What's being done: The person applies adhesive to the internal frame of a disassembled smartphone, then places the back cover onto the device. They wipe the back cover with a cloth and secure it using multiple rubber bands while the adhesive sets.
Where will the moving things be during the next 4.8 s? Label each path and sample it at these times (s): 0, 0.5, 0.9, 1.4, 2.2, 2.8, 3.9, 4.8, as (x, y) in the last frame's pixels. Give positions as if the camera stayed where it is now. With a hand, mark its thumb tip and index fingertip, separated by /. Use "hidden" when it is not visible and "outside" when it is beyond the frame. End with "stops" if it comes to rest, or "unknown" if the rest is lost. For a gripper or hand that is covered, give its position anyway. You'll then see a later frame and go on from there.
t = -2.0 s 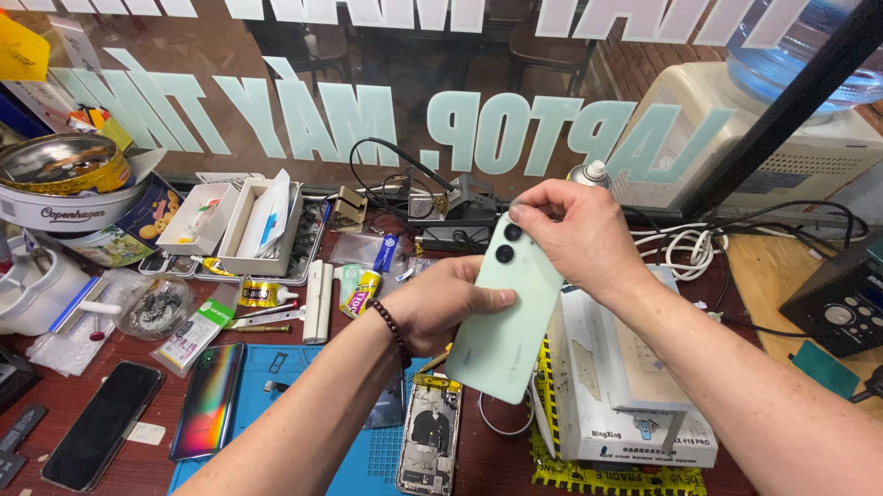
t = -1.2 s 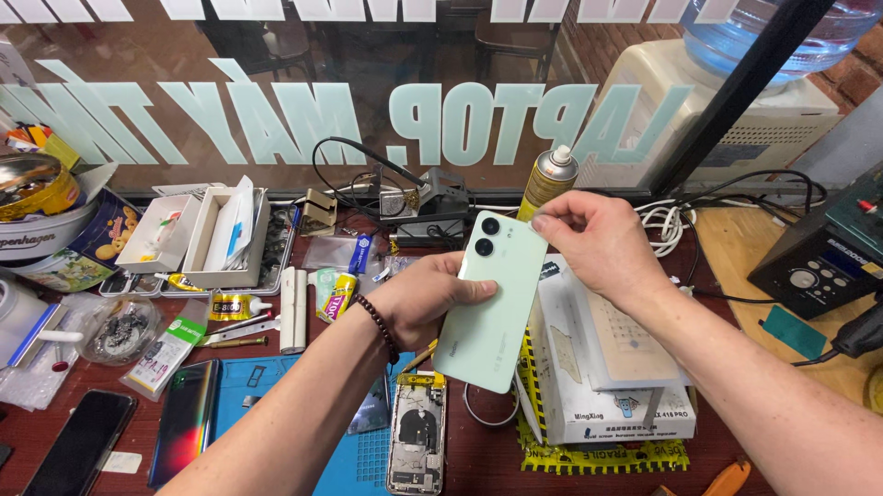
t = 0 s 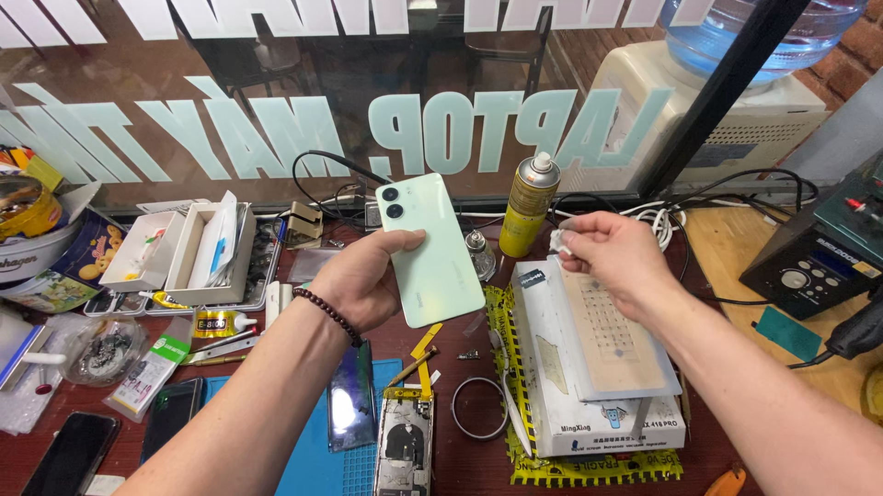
mint green smartphone: (429, 249) (431, 244) (442, 244) (440, 233) (459, 270) (436, 259) stops
small white cloth: (560, 244) (531, 149) (530, 153) (530, 154) (400, 295) (384, 300) (397, 311) (475, 250)
left hand: (422, 235)/(433, 227) (427, 234)/(440, 219) (440, 232)/(467, 226) (402, 190)/(468, 199) (406, 226)/(479, 251) (396, 228)/(459, 236) (388, 224)/(446, 215) (447, 249)/(456, 229)
right hand: (563, 236)/(561, 230) (534, 151)/(534, 143) (534, 154)/(532, 147) (534, 155)/(532, 149) (404, 292)/(404, 280) (402, 304)/(400, 299) (422, 322)/(413, 310) (472, 249)/(475, 244)

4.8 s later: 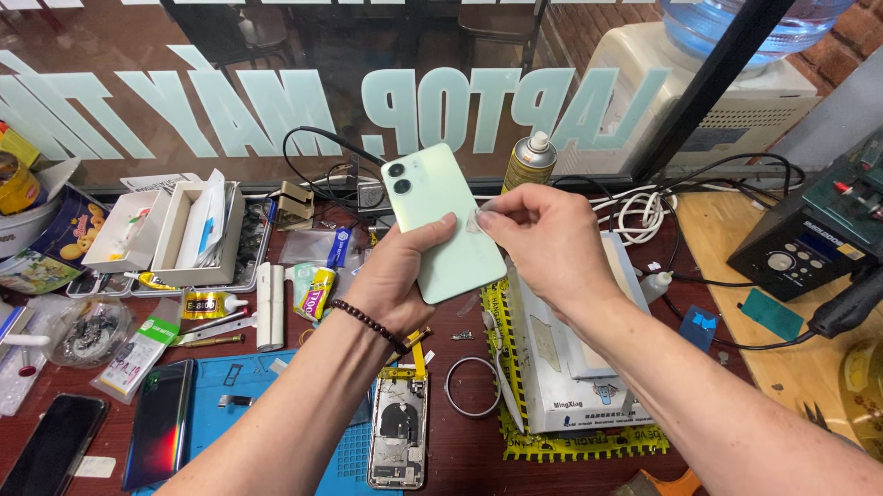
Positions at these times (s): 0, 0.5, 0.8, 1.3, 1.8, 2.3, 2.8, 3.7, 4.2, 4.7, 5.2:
mint green smartphone: (443, 225) (402, 182) (431, 203) (468, 237) (412, 217) (442, 236) (489, 272) (422, 226) (422, 228) (416, 230) (419, 222)
small white cloth: (480, 219) (507, 196) (475, 208) (480, 163) (501, 250) (486, 227) (460, 176) (479, 240) (478, 240) (490, 229) (471, 226)
left hand: (451, 219)/(459, 200) (409, 172)/(420, 162) (437, 190)/(442, 177) (476, 230)/(482, 213) (421, 203)/(431, 196) (452, 232)/(456, 213) (503, 281)/(505, 260) (435, 220)/(442, 207) (427, 219)/(444, 215) (411, 221)/(430, 216) (424, 217)/(435, 205)
right hand: (478, 218)/(480, 214) (512, 186)/(509, 183) (473, 202)/(474, 199) (479, 163)/(488, 161) (511, 241)/(499, 225) (482, 237)/(482, 230) (465, 173)/(463, 167) (477, 249)/(484, 245) (473, 245)/(479, 240) (500, 218)/(491, 209) (465, 237)/(473, 230)

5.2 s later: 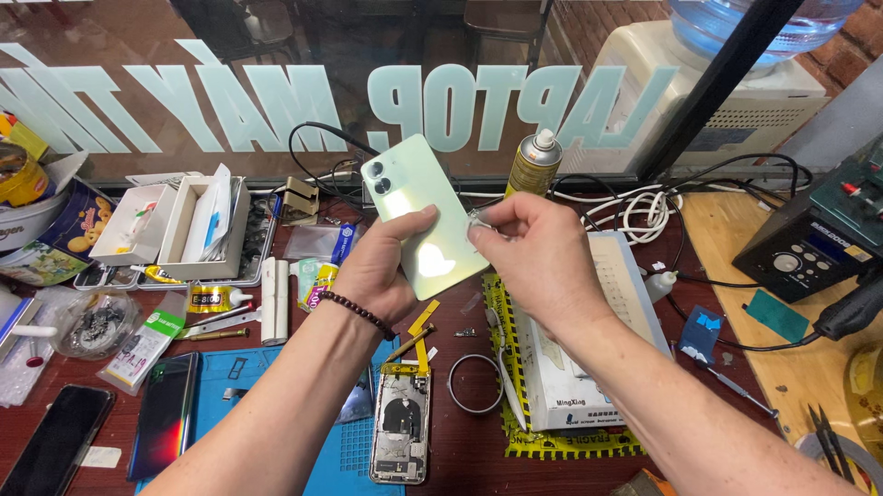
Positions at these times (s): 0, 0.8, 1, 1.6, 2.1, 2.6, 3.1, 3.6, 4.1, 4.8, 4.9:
mint green smartphone: (425, 218) (462, 269) (476, 310) (481, 280) (401, 245) (357, 249) (286, 232) (376, 270) (431, 349) (342, 270) (293, 263)
small white cloth: (477, 222) (511, 196) (490, 203) (511, 199) (478, 296) (428, 255) (445, 277) (459, 248) (434, 252) (402, 257) (415, 280)
left hand: (431, 213)/(441, 200) (399, 232)/(458, 258) (431, 246)/(469, 274) (475, 236)/(490, 235) (364, 205)/(387, 195) (311, 222)/(333, 206) (231, 220)/(254, 203) (334, 264)/(356, 252) (450, 306)/(460, 303) (321, 236)/(345, 231) (264, 232)/(294, 229)
right hand: (472, 232)/(479, 226) (514, 200)/(509, 192) (499, 206)/(492, 200) (519, 198)/(514, 195) (476, 292)/(475, 294) (423, 247)/(426, 246) (443, 269)/(443, 269) (456, 244)/(460, 241) (442, 254)/(443, 247) (405, 246)/(412, 241) (412, 267)/(421, 256)

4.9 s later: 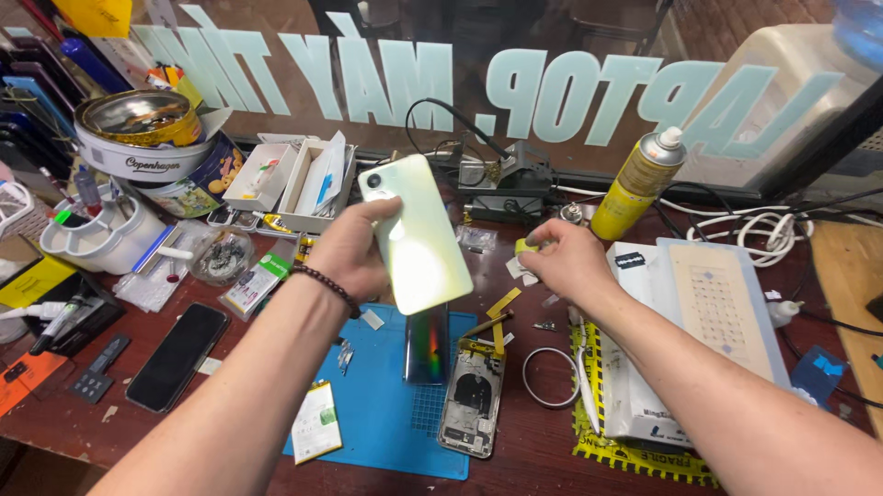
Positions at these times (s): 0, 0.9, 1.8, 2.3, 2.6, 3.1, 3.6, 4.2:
mint green smartphone: (417, 234) (312, 260) (310, 277) (303, 278) (309, 274) (415, 287) (503, 295) (486, 220)
small white cloth: (520, 270) (498, 291) stops
yellow rubber band: hidden hidden hidden (397, 286) (400, 272) (450, 185) (526, 178) (482, 192)
left hand: (398, 201)/(421, 202) (303, 229)/(323, 229) (302, 244)/(318, 245) (293, 245)/(309, 244) (303, 241)/(323, 242) (419, 242)/(437, 243) (506, 229)/(536, 224) (473, 140)/(506, 149)
right hand: (521, 256)/(530, 247) (406, 271)/(414, 264) (414, 272)/(424, 269) (398, 284)/(403, 279) (408, 266)/(416, 262) (467, 186)/(466, 176) (548, 174)/(544, 162) (499, 232)/(508, 212)

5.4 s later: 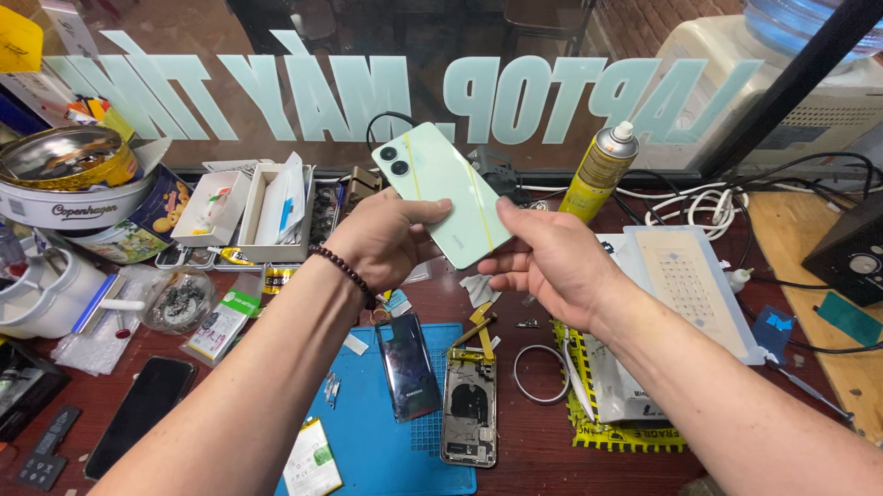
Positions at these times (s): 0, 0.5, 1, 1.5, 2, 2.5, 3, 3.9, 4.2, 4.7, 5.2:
mint green smartphone: (444, 196) (380, 185) (268, 231) (279, 246) (349, 258) (456, 280) (442, 195) (481, 254) (462, 259) (434, 213) (455, 226)
yellow rubber band: (477, 201) (412, 190) (305, 245) (304, 265) (367, 293) (460, 324) (464, 231) (492, 294) (471, 309) (460, 247) (485, 238)
yellow rubber band: hidden hidden hidden hidden (415, 217) (466, 186) (449, 218) (514, 210) (494, 215) (421, 255) (455, 251)
left hand: (449, 202)/(452, 182) (359, 165)/(378, 155) (251, 216)/(258, 203) (254, 220)/(272, 216) (329, 216)/(350, 222) (469, 240)/(462, 189) (416, 144)/(430, 138) (477, 182)/(481, 178) (451, 191)/(474, 191) (391, 160)/(417, 158) (438, 203)/(458, 193)
right hand: (504, 212)/(482, 231) (441, 217)/(422, 230) (356, 299)/(357, 292) (362, 301)/(367, 292) (422, 209)/(426, 210) (483, 178)/(477, 181) (502, 279)/(491, 275) (505, 135)/(483, 142) (496, 123)/(481, 157) (475, 169)/(440, 197) (499, 224)/(467, 231)

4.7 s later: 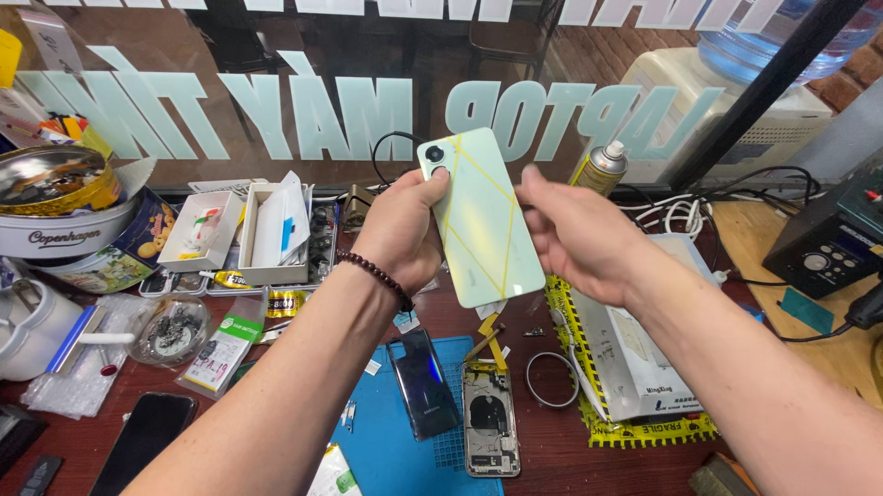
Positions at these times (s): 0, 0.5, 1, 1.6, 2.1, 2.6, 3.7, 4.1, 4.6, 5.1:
mint green smartphone: (481, 218) (506, 228) (541, 232) (564, 207) (569, 229) (562, 249) (162, 307) outside outside outside
yellow rubber band: (508, 248) (534, 238) (564, 234) (597, 206) (610, 267) (598, 287) (212, 336) outside outside outside
yellow rubber band: (470, 256) (507, 251) (529, 244) (553, 231) (576, 275) (562, 300) (172, 358) outside outside outside
left hand: (443, 169)/(463, 167) (487, 207)/(499, 199) (539, 244)/(542, 238) (575, 237)/(573, 222) (555, 213)/(561, 206) (554, 242)/(556, 229) (127, 284)/(134, 262) outside outside outside
right hand: (530, 175)/(491, 202) (558, 224)/(520, 232) (614, 209)/(565, 235) (623, 241)/(604, 220) (613, 227)/(597, 228) (590, 210)/(574, 212) (129, 237)/(130, 254) outside outside outside

